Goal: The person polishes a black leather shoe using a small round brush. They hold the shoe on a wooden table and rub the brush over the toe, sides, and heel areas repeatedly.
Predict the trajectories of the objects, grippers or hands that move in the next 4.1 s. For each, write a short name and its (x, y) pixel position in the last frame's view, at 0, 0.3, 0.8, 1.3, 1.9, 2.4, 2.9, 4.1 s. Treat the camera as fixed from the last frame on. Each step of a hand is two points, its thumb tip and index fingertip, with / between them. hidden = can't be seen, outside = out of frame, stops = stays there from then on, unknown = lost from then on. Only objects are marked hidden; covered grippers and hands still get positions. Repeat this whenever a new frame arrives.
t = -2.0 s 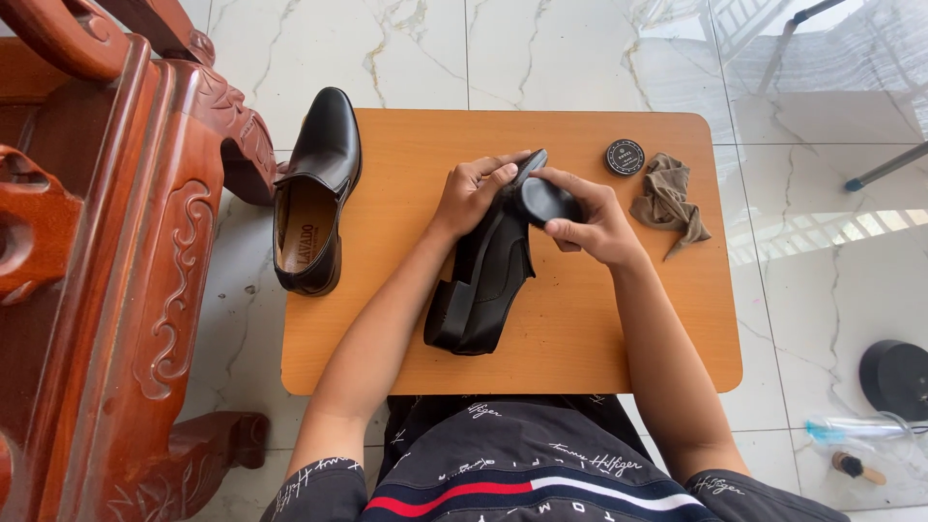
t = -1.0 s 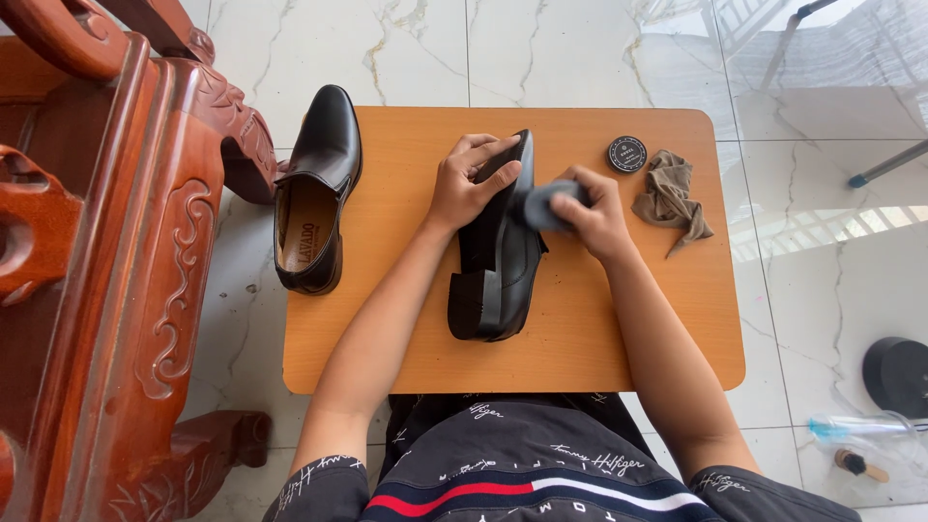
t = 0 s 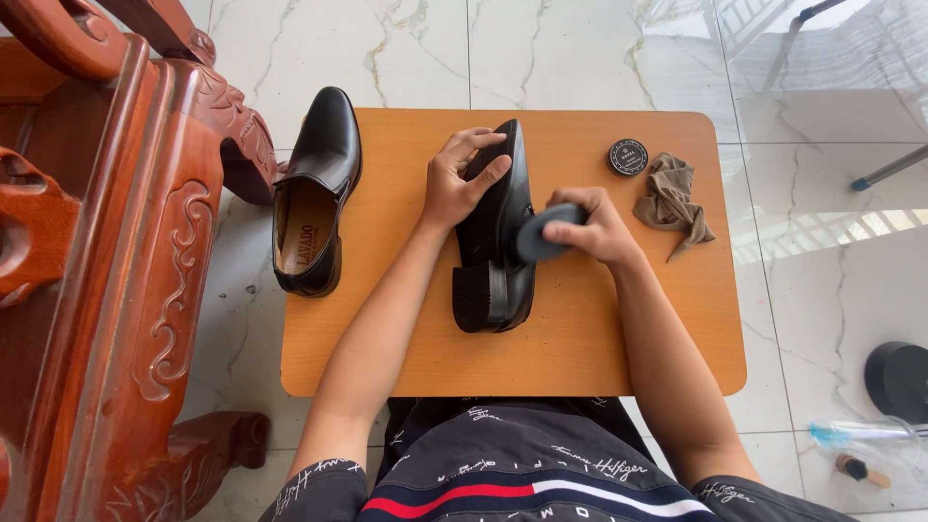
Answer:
black leather shoe: (494, 235) (496, 232) (497, 233) (498, 235) (491, 238) (491, 239) (488, 240) (493, 255)
small round shoe brush: (548, 232) (549, 243) (549, 235) (545, 226) (530, 232) (546, 213) (529, 243) (544, 204)
left hand: (507, 161)/(501, 138) (516, 176)/(506, 139) (516, 177)/(505, 140) (518, 178)/(509, 142) (517, 183)/(510, 145) (515, 183)/(510, 147) (515, 184)/(512, 144) (508, 189)/(520, 143)
right hand: (547, 229)/(558, 227) (549, 240)/(560, 231) (546, 237)/(560, 230) (531, 226)/(562, 195) (526, 235)/(569, 210) (536, 209)/(575, 206) (519, 235)/(563, 220) (545, 190)/(572, 204)

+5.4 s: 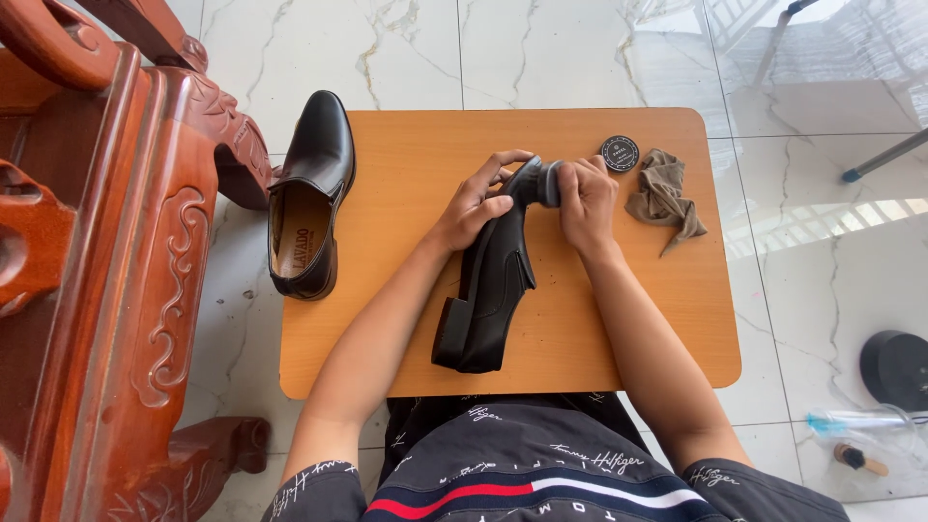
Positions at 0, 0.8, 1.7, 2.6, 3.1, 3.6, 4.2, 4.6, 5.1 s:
small round shoe brush: (548, 184) (538, 205) (537, 213) (546, 192) (538, 195) (539, 201) (556, 179) (558, 179) (537, 203)
right hand: (558, 166)/(557, 186) (551, 178)/(557, 198) (550, 188)/(558, 206) (558, 175)/(560, 194) (557, 170)/(558, 193) (560, 174)/(560, 193) (576, 155)/(572, 185) (578, 155)/(575, 188) (564, 171)/(556, 196)

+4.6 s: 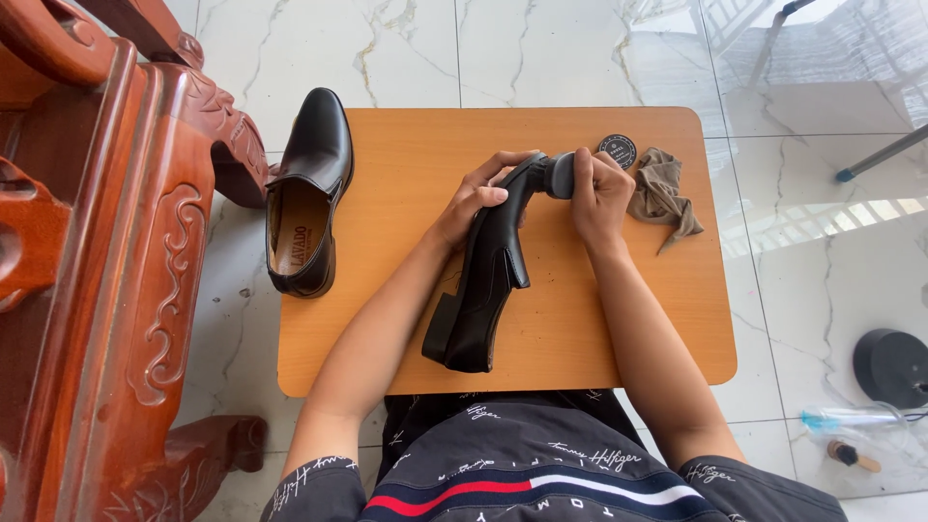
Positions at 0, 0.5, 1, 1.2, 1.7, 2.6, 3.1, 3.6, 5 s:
black leather shoe: (486, 264) (481, 262) (484, 263) (484, 263) (479, 262) (476, 259) (474, 256) (473, 253) (486, 230)
small round shoe brush: (558, 175) (537, 200) (542, 198) (554, 183) (531, 203) (538, 193) (520, 224) (519, 207) (524, 210)
left hand: (500, 194)/(536, 154) (500, 192)/(537, 154) (499, 193)/(538, 155) (503, 196)/(540, 157) (495, 191)/(533, 155) (492, 186)/(532, 155) (484, 182)/(522, 146) (476, 176)/(511, 143) (481, 191)/(512, 135)
right hand: (579, 152)/(575, 184) (565, 167)/(557, 192) (566, 165)/(565, 192) (576, 158)/(571, 188) (557, 170)/(559, 196) (559, 167)/(554, 194) (526, 246)/(551, 229) (512, 228)/(546, 222) (535, 204)/(547, 221)

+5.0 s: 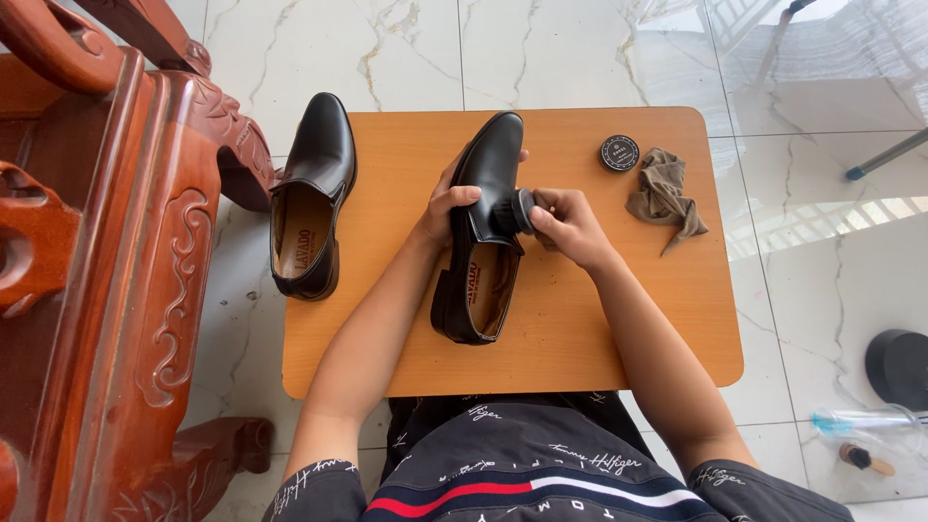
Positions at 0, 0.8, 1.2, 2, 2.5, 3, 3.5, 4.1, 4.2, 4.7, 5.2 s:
small round shoe brush: (519, 212) (524, 202) (528, 197) (526, 199) (522, 188) (521, 197) (519, 213) (536, 174) (527, 186) (538, 174) (530, 189)
left hand: (474, 194)/(505, 137) (475, 194)/(503, 141) (476, 186)/(504, 137) (473, 172)/(505, 160) (471, 172)/(499, 161) (474, 176)/(502, 152) (481, 183)/(504, 151) (484, 179)/(500, 153) stops
right hand: (530, 205)/(543, 222) (535, 205)/(557, 213) (535, 201)/(557, 210) (528, 208)/(556, 217) (527, 205)/(550, 219) (528, 200)/(552, 217) (532, 211)/(559, 224) (533, 179)/(560, 202) (528, 190)/(559, 206) (540, 174)/(560, 198) (540, 185)/(561, 210)

